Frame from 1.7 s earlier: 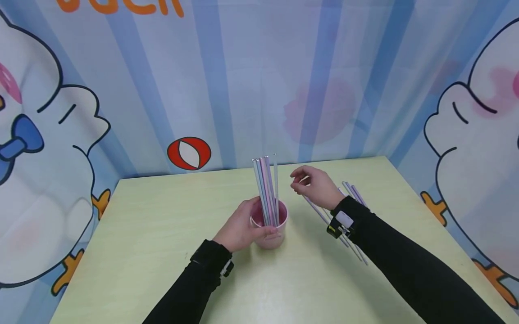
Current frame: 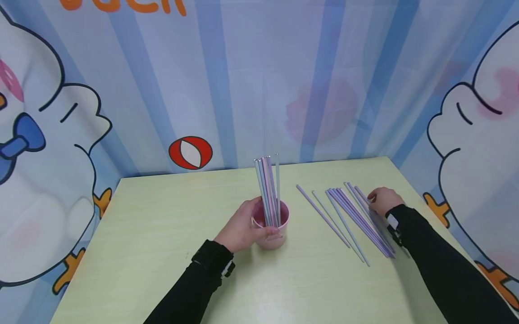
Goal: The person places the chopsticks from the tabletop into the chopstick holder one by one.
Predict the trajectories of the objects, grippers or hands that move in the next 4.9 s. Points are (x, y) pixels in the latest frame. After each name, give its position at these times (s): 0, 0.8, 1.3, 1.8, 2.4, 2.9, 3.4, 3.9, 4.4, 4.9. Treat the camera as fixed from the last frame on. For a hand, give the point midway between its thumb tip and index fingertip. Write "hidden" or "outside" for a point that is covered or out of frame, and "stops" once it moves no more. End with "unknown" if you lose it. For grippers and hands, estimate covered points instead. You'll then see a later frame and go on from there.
purple straw: (381, 221) (383, 219) (365, 199) (329, 181) (301, 164) (292, 165) (287, 179) (283, 187) stops
right hand: (362, 198) (364, 198) (349, 180) (320, 157) (300, 142) (291, 150) (286, 164) (282, 176) (281, 181) (287, 182)

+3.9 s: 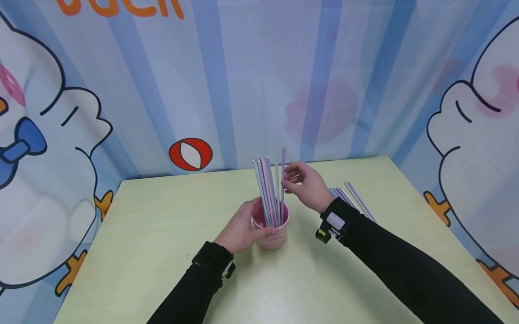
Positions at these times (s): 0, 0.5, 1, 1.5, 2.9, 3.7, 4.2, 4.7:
purple straw: (371, 215) (371, 215) (371, 215) hidden (371, 216) (378, 216) (380, 211) (339, 180)
right hand: (281, 176) (281, 181) (286, 182) (327, 182) (356, 197) (361, 198) (360, 192) (329, 167)

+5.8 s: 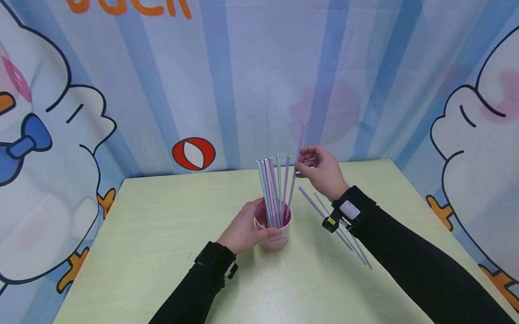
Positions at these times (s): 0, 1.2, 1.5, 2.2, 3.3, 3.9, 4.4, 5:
purple straw: (295, 172) (287, 192) stops
pale green straw: (370, 219) (370, 219) (370, 219) hidden (371, 219) (373, 218) (379, 220) (371, 201)
right hand: (295, 159) (285, 188) (285, 189) (320, 186) (356, 200) (356, 202) (362, 204) (355, 185)

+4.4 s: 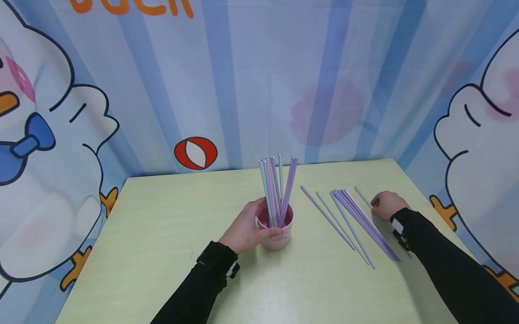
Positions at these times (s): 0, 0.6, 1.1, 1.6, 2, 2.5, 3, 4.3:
pale green straw: (382, 221) (374, 201) (343, 176) (320, 159) (307, 161) (298, 175) (293, 188) (291, 193)
right hand: (364, 204) (358, 185) (336, 161) (317, 150) (307, 151) (298, 165) (294, 179) (292, 192)

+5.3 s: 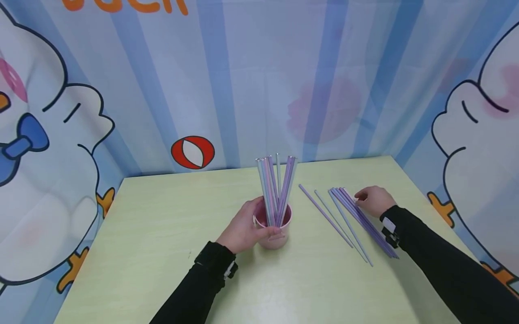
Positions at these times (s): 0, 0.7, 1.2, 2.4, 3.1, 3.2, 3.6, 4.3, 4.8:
pale pink straw: (370, 221) (370, 221) (372, 222) (380, 223) (357, 195) (351, 191) (330, 183) (310, 156) (301, 172)
right hand: (349, 197) (351, 200) (353, 201) (357, 202) (343, 183) (339, 179) (322, 162) (309, 146) (302, 158)

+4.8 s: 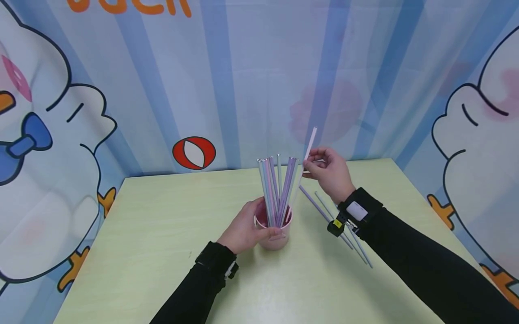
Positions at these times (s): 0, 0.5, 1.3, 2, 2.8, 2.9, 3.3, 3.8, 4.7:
pale pink straw: (302, 173) (296, 185) (291, 193) stops
right hand: (303, 159) (295, 177) (290, 188) (297, 190) (345, 193) (346, 196) (348, 203) (349, 204) (355, 205)

